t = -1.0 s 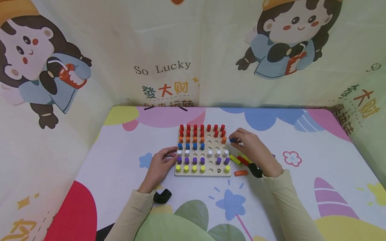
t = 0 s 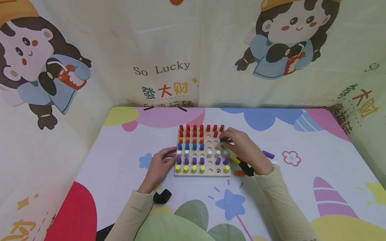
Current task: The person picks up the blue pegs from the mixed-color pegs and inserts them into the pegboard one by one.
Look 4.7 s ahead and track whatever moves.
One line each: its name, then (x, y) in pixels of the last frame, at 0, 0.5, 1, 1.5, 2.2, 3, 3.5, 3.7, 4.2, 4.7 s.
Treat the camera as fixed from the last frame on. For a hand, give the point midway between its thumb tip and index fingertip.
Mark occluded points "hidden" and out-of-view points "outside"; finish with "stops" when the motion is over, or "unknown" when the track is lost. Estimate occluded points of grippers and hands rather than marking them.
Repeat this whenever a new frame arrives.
blue wooden peg: (223, 140) (218, 140) (214, 142) (212, 145) (212, 146) (213, 146) (212, 147) stops
right hand: (220, 145) (215, 144) (213, 146) (210, 148) (210, 150) (211, 151) (210, 151) (210, 152) (210, 150) (213, 149)

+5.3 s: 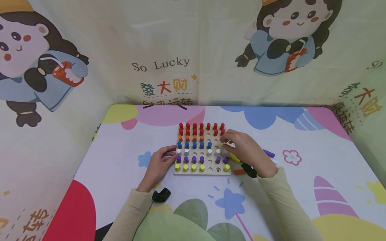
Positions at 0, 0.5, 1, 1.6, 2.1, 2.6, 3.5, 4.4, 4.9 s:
blue wooden peg: (267, 166) (267, 166) (267, 166) (267, 166) (267, 166) (267, 166) (265, 165) (261, 161) (252, 153)
right hand: (222, 148) (229, 149) (237, 151) (248, 155) (254, 161) (258, 167) (263, 169) (258, 167) (250, 159)

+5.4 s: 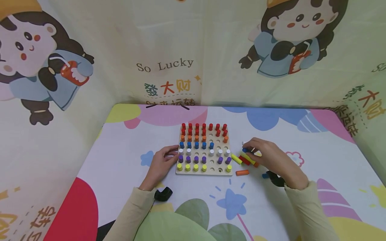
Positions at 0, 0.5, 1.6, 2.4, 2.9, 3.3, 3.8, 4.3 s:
blue wooden peg: (247, 150) (241, 146) (226, 144) (219, 145) stops
right hand: (246, 155) (240, 151) (224, 148) (219, 148) (219, 148) (222, 146) (231, 146) (243, 154)

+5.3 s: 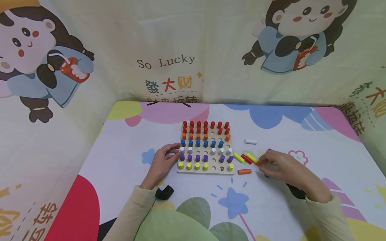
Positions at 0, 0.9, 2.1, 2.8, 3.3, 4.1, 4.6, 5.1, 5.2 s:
blue wooden peg: (268, 175) (274, 175) (269, 169) (256, 158) (247, 152) (236, 143) (233, 142) (229, 144) (229, 143)
right hand: (260, 170) (268, 178) (268, 174) (255, 164) (247, 156) (236, 147) (233, 145) (230, 146) (229, 146)

